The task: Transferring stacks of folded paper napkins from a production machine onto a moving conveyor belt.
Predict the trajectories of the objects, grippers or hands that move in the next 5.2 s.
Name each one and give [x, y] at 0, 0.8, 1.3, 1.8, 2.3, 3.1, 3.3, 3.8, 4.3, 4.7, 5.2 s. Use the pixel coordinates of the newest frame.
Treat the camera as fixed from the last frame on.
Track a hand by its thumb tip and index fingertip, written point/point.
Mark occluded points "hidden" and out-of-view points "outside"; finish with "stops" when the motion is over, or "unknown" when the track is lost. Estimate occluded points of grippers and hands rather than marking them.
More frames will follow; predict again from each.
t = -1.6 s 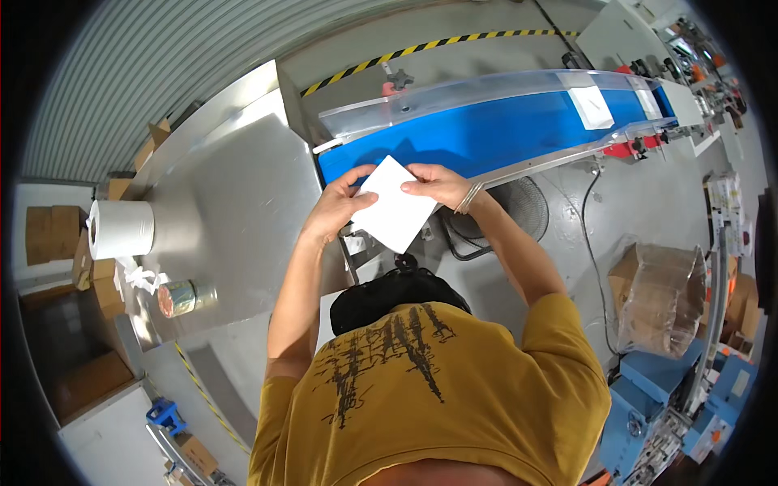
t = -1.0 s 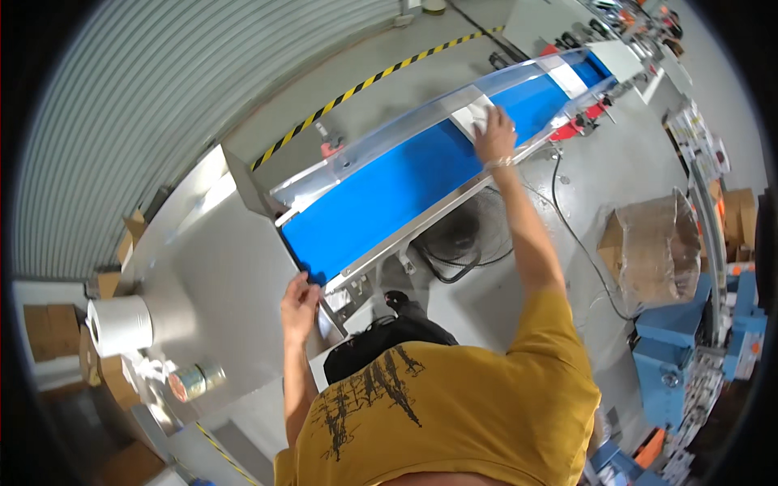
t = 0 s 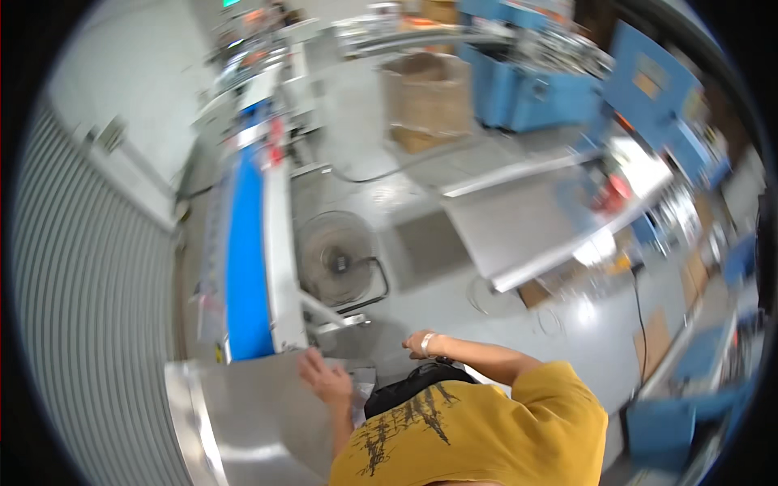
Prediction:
left hand: [337, 366]/[312, 351] [522, 325]/[519, 296] [586, 299]/[594, 272] [564, 215]/[563, 196] [540, 212]/[535, 198] [530, 212]/[522, 199] [529, 210]/[522, 198] [533, 211]/[526, 199] [537, 214]/[529, 201] [539, 215]/[533, 202] [546, 217]/[542, 203]
right hand: [410, 357]/[405, 347] [526, 399]/[522, 394] [540, 392]/[538, 391] [565, 355]/[561, 356] [598, 343]/[595, 344] [609, 341]/[606, 342] [609, 344]/[605, 344] [609, 353]/[606, 350] [612, 344]/[608, 342] [613, 341]/[609, 341] [611, 335]/[610, 339]

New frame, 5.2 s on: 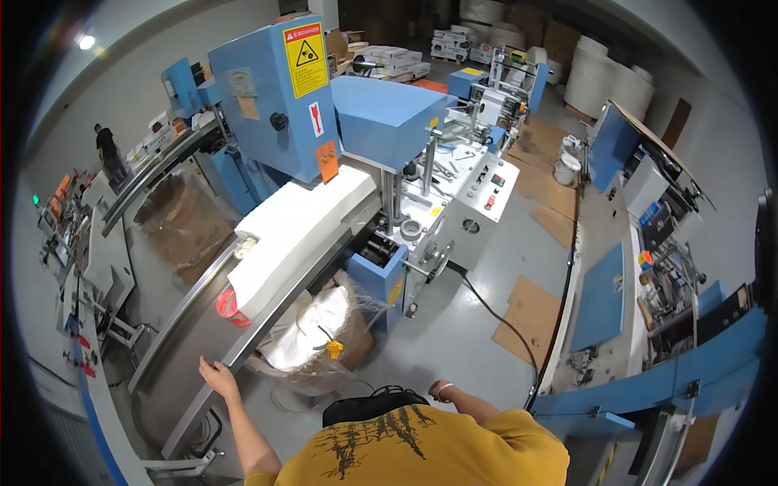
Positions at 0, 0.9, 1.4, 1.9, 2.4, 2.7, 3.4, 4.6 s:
red cylindrical can: [231, 307] [231, 307] [232, 304] [202, 311] [197, 324] stops
long stack of folded white napkins: [283, 249] [283, 249] [283, 249] [283, 249] [273, 264] [278, 262] stops
left hand: [213, 364]/[199, 356] [219, 362]/[212, 354] [250, 313]/[226, 287] [231, 314]/[214, 299] [270, 310]/[237, 298] [265, 310]/[232, 301] [262, 310]/[229, 305] [257, 306]/[230, 305]
right hand: [428, 393]/[431, 396] [321, 320]/[321, 325] [249, 310]/[244, 299] [263, 313]/[253, 302] [301, 300]/[297, 292] [334, 250]/[333, 241] [339, 224]/[338, 208] [329, 224]/[338, 212]

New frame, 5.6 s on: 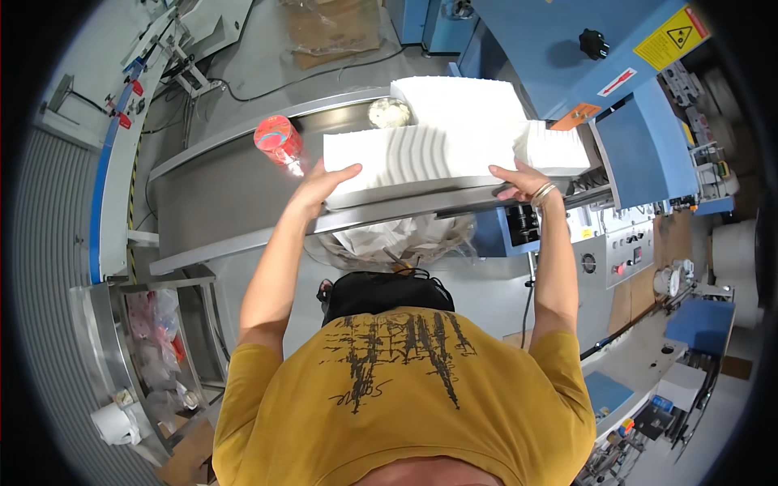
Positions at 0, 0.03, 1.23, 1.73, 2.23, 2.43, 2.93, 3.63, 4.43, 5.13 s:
red cylindrical can: [280, 143] [280, 143] [280, 131] [270, 93] [469, 140] [502, 151] [492, 162] stops
long stack of folded white napkins: [419, 162] [413, 162] [283, 177] [298, 171] [301, 176] [300, 173] [292, 179] [259, 193] [130, 307] [100, 353]
left hand: [359, 167]/[344, 154] [350, 170]/[338, 154] [239, 196]/[233, 185] [235, 197]/[233, 186] [215, 194]/[227, 194] [219, 194]/[227, 195] [226, 194]/[229, 190] [226, 206]/[233, 197] [147, 339]/[131, 322] [119, 373]/[131, 374]
right hand: [491, 165]/[511, 163] [482, 167]/[498, 165] [285, 136]/[314, 113] [269, 120]/[291, 67] [459, 151]/[486, 127] [472, 141]/[482, 131] [378, 127]/[385, 153] [299, 184]/[332, 158] [166, 277]/[161, 249] [97, 329]/[101, 316]

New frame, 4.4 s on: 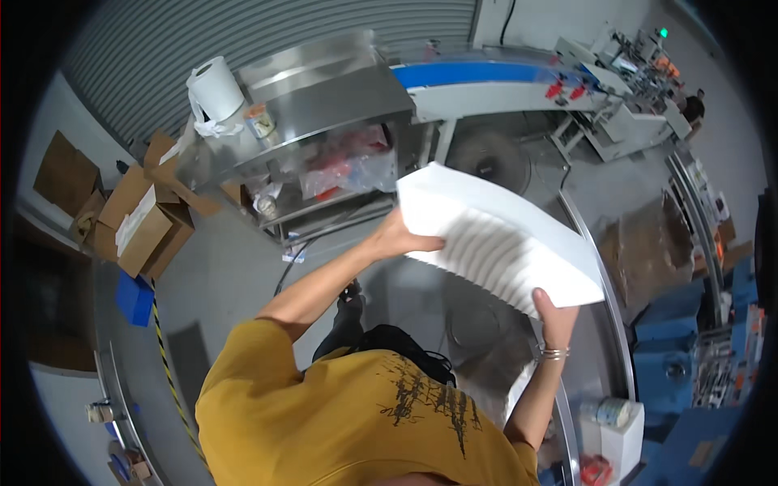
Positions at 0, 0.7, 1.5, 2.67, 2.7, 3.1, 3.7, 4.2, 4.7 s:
long stack of folded white napkins: [498, 237] [334, 110] [342, 94] [335, 95] [333, 98] [342, 79] [340, 82] stops
small bundle of white napkins: hidden hidden hidden hidden hidden hidden [394, 67] [391, 66] [415, 82]
left hand: [441, 247]/[440, 201] [298, 120]/[294, 134] [367, 99]/[383, 107] [417, 99]/[421, 107] [413, 100]/[416, 106] [389, 87]/[373, 70] [381, 91]/[376, 80] [382, 92]/[383, 83] [375, 91]/[368, 79]
right hand: [534, 291]/[551, 272] [361, 91]/[371, 93] [297, 98]/[289, 93] [395, 75]/[387, 81] [392, 76]/[386, 83] [389, 72]/[385, 88] [387, 91]/[378, 86] [390, 92]/[379, 84] [417, 81]/[421, 88]

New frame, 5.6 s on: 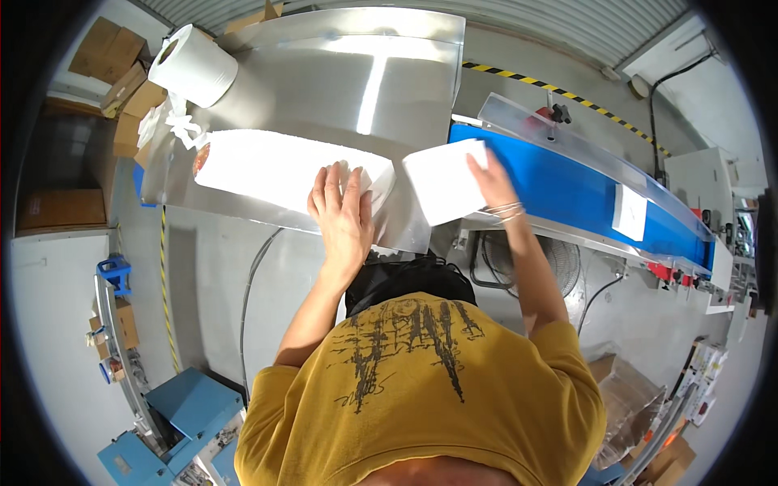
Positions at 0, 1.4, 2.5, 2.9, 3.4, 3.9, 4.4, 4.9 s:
long stack of folded white napkins: [293, 174] [285, 167] [278, 164] [273, 165] [274, 165] [267, 162] [267, 163] [257, 158]
small bundle of white napkins: [446, 181] [668, 233] [668, 233] hidden hidden hidden hidden hidden
small bundle of white napkins: hidden [375, 186] [640, 201] [640, 201] [640, 201] [640, 201] hidden hidden
small bundle of white napkins: hidden hidden [462, 166] [650, 213] stops
small bundle of white napkins: hidden hidden hidden [358, 176] [468, 164] [651, 208] stops
small bundle of white napkins: hidden hidden hidden hidden hidden [337, 172] [516, 170] [586, 192]
left hand: [364, 195]/[362, 170] [357, 197]/[362, 176] [336, 183]/[334, 161] [335, 187]/[341, 172] [320, 182]/[316, 160] [327, 189]/[331, 171] [313, 180]/[314, 162] [311, 176]/[303, 154]
right hand: [469, 162]/[471, 160] [396, 191]/[388, 159] [496, 159]/[496, 162] [430, 177]/[432, 142] [492, 153]/[498, 158] [369, 186]/[358, 156] [535, 163]/[558, 169] [381, 162]/[383, 149]

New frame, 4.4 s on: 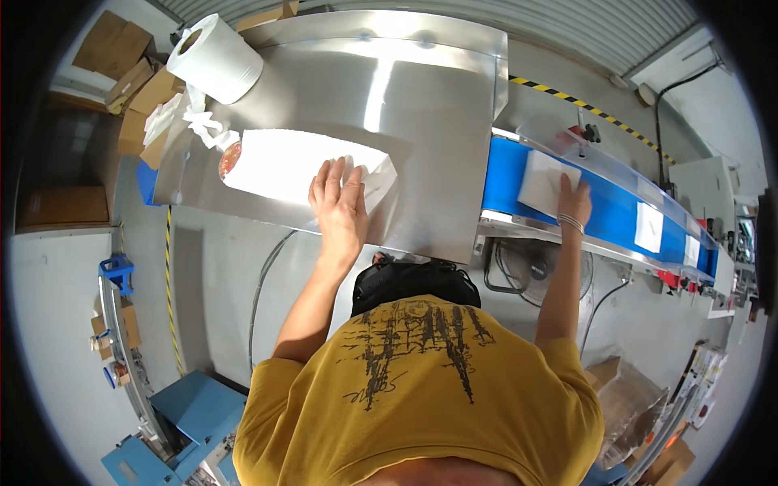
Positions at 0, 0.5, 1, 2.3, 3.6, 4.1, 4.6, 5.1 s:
long stack of folded white napkins: [308, 169] [297, 164] [300, 167] [291, 163] [278, 165] [284, 163] [275, 163] [276, 162]
small bundle of white napkins: [547, 183] [613, 208] [613, 208] [613, 208] hidden hidden hidden hidden
small bundle of white napkins: hidden [418, 176] [675, 236] [675, 236] [675, 236] hidden hidden hidden
small bundle of white napkins: hidden hidden hidden [434, 167] [626, 210] stops
small bundle of white napkins: hidden hidden hidden hidden [344, 169] [454, 168] [566, 186] [566, 186]
small bundle of white napkins: hidden hidden hidden hidden hidden hidden [335, 166] [507, 169]
left hand: [356, 189]/[359, 171] [355, 185]/[347, 161] [346, 185]/[350, 170] [329, 177]/[324, 157] [321, 180]/[326, 167] [303, 170]/[301, 150] [310, 179]/[316, 162] [295, 168]/[296, 149]
right hand: [560, 176]/[580, 181] [424, 173]/[423, 159] [489, 170]/[503, 147] [478, 169]/[483, 162] [422, 172]/[426, 140] [476, 159]/[481, 158] [375, 170]/[373, 136] [523, 174]/[528, 166]

